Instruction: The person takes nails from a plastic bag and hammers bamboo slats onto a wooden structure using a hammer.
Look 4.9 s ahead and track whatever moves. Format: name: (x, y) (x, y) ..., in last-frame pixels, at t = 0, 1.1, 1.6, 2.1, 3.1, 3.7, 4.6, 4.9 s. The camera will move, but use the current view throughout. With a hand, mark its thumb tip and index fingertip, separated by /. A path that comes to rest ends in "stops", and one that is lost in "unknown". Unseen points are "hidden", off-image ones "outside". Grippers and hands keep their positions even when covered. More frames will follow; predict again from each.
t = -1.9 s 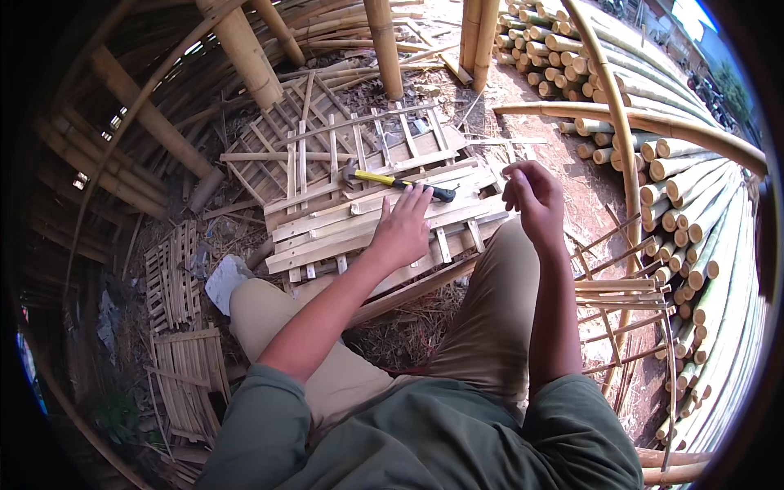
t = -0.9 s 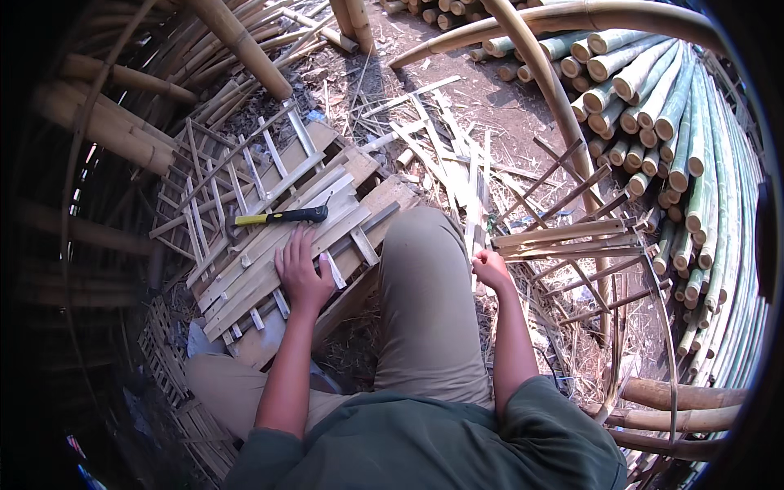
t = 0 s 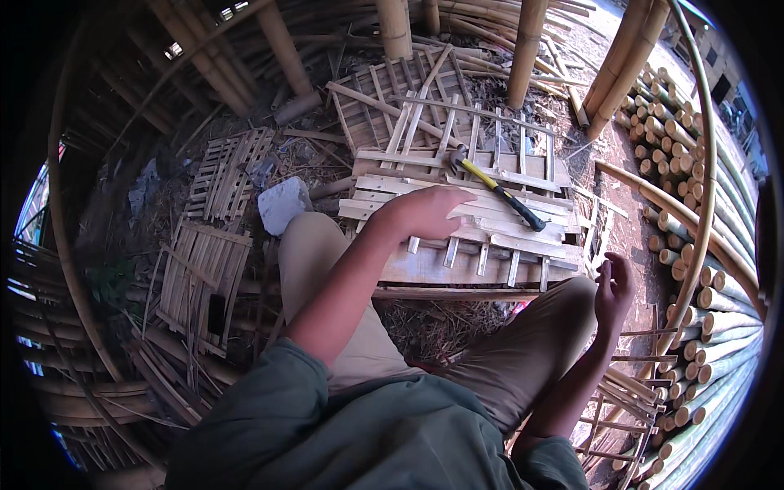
clear plastic bag of nails: (500, 142) (500, 142) (500, 142) (500, 142) (591, 111) (512, 111) (461, 149) (466, 144)
left hand: (461, 223)/(471, 198) (464, 233)/(468, 207) (467, 238)/(470, 213) (466, 240)/(468, 219) (466, 238)/(471, 213) (475, 172)/(458, 129) (451, 184)/(443, 185) (459, 182)/(445, 179)
right hand: (607, 262)/(606, 255) (563, 162)/(563, 159) (541, 155)/(536, 153) (518, 170)/(509, 171) (611, 124)/(606, 116) (536, 119)/(528, 107) (473, 174)/(471, 169) (471, 174)/(480, 162)

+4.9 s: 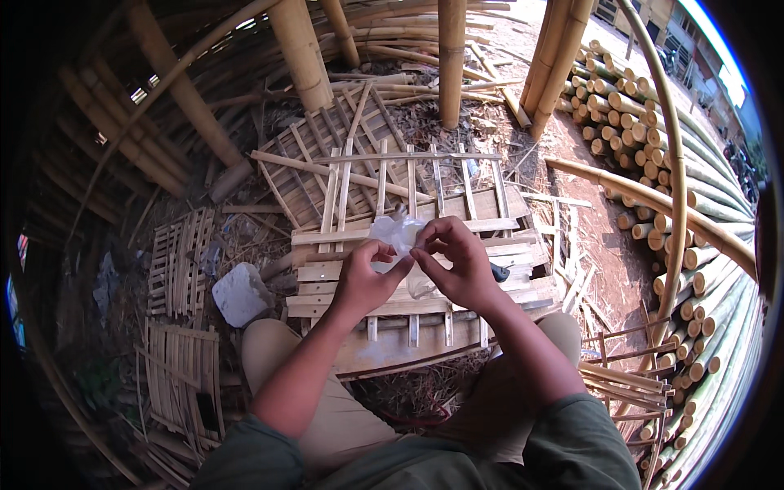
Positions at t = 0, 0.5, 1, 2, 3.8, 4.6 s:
clear plastic bag of nails: (402, 245) (412, 254) (404, 257) (409, 252) (403, 258) (415, 261)
left hand: (407, 256)/(393, 253) (379, 247)/(387, 237) (375, 242)/(391, 245) (395, 260)/(401, 249) (405, 279)/(415, 255) (409, 279)/(418, 257)
right hand: (418, 253)/(425, 238) (428, 257)/(428, 244) (430, 247)/(425, 248) (440, 249)/(434, 227) (425, 267)/(427, 261) (445, 264)/(445, 268)

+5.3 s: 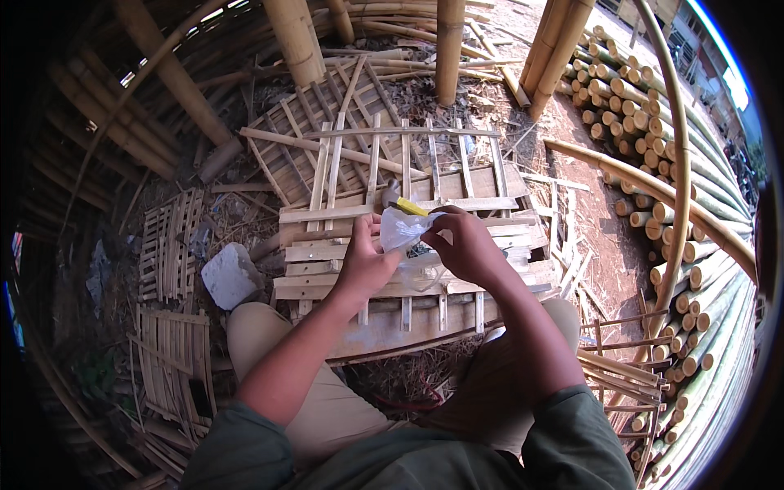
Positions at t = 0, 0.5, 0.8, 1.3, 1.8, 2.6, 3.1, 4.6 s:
claw hammer with yellow and black handle: (416, 209) (416, 209) (416, 209) (416, 209) (416, 209) (416, 209) (452, 193) (509, 173)
clear plastic bag of nails: (409, 239) (413, 235) (418, 236) (571, 181) (547, 244) hidden hidden hidden
small metal nail: hidden hidden hidden (394, 224) (406, 234) (408, 235) (398, 223) (395, 231)
left hand: (399, 252)/(392, 223) (412, 248)/(412, 236) (408, 240)/(408, 232) (394, 227)/(392, 228) (400, 233)/(401, 233) (403, 234)/(400, 234) (395, 227)/(392, 226) (393, 233)/(388, 232)
right hand: (430, 237)/(435, 235) (423, 232)/(430, 236) (424, 231)/(429, 230) (589, 186)/(584, 182) (560, 256)/(552, 251) (476, 222)/(486, 216) (479, 213)/(492, 211) (515, 197)/(533, 213)

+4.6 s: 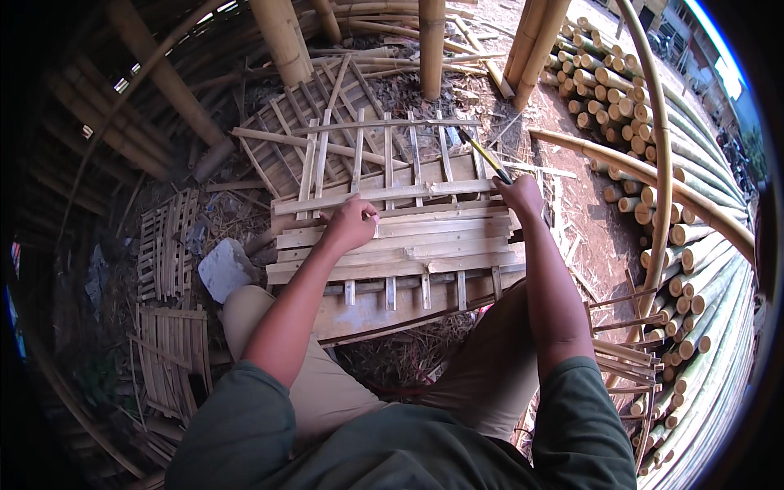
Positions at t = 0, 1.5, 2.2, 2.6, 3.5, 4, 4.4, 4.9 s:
claw hammer with yellow and black handle: (490, 160) (512, 155) (531, 162) (520, 160) (478, 156) (468, 161) stops
slatted bamboo panel: (394, 220) (399, 204) (426, 204) (423, 214) stops
long flat bamboo slat: (385, 195) (385, 195) (385, 195) (385, 195) (423, 189) (422, 191) (422, 190) (412, 193)
left hand: (376, 220)/(371, 220) (307, 228)/(309, 225) (346, 223)/(343, 220) (351, 236)/(348, 235) (358, 239)/(357, 236) (361, 239)/(360, 235) (353, 228)/(351, 224) (347, 204)/(346, 202)
right hand: (494, 182)/(513, 197) (500, 198)/(511, 201) (528, 195)/(538, 197) (534, 196)/(539, 196) (501, 180)/(509, 182) (487, 182)/(493, 184) stops

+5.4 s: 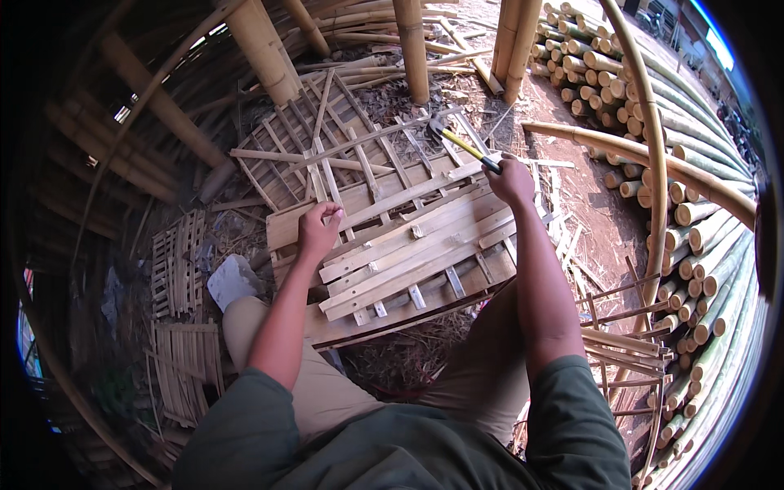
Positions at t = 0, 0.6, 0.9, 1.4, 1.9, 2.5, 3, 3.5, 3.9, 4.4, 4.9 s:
claw hammer with yellow and black handle: (472, 151) (497, 143) (495, 144) (516, 160) (506, 163) (501, 169) (498, 168) (491, 179) stops
left hand: (343, 213)/(341, 211) (452, 162)/(449, 159) (460, 166)/(457, 163) (460, 169)/(458, 166) (461, 170)/(460, 167) (462, 171)/(460, 168) (465, 175)/(461, 173) stops
right hand: (485, 170)/(498, 176) (506, 167)/(518, 178) (505, 169)/(516, 181) (522, 187)/(526, 198) (516, 184)/(523, 194) (505, 179)/(512, 185) (499, 178)/(506, 191) (493, 184)/(504, 203) (492, 185)/(501, 200) (491, 180)/(501, 194) (488, 186)/(499, 201)

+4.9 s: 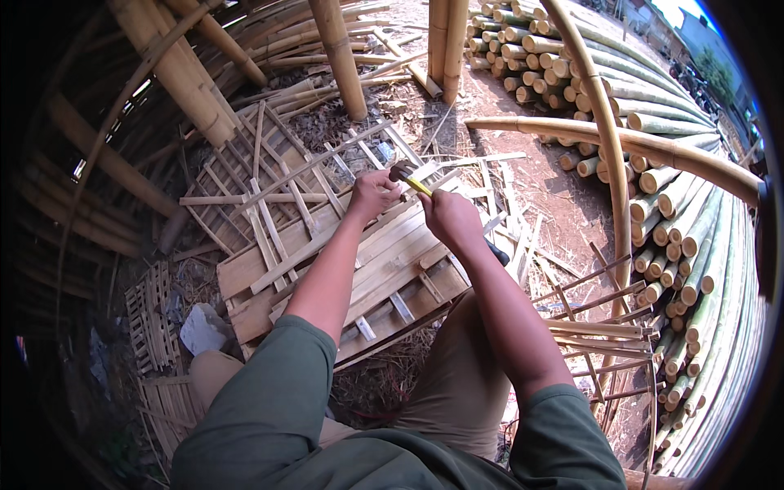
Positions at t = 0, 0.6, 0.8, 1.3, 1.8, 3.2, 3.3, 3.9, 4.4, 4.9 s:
left hand: (400, 191)/(395, 190) (395, 188)/(389, 186) (397, 187)/(391, 185) (395, 188)/(389, 187) (396, 183)/(388, 179) (363, 181)/(366, 168) (360, 183)/(362, 167) (381, 198)/(382, 180) (382, 201)/(389, 179) (378, 195)/(385, 175)

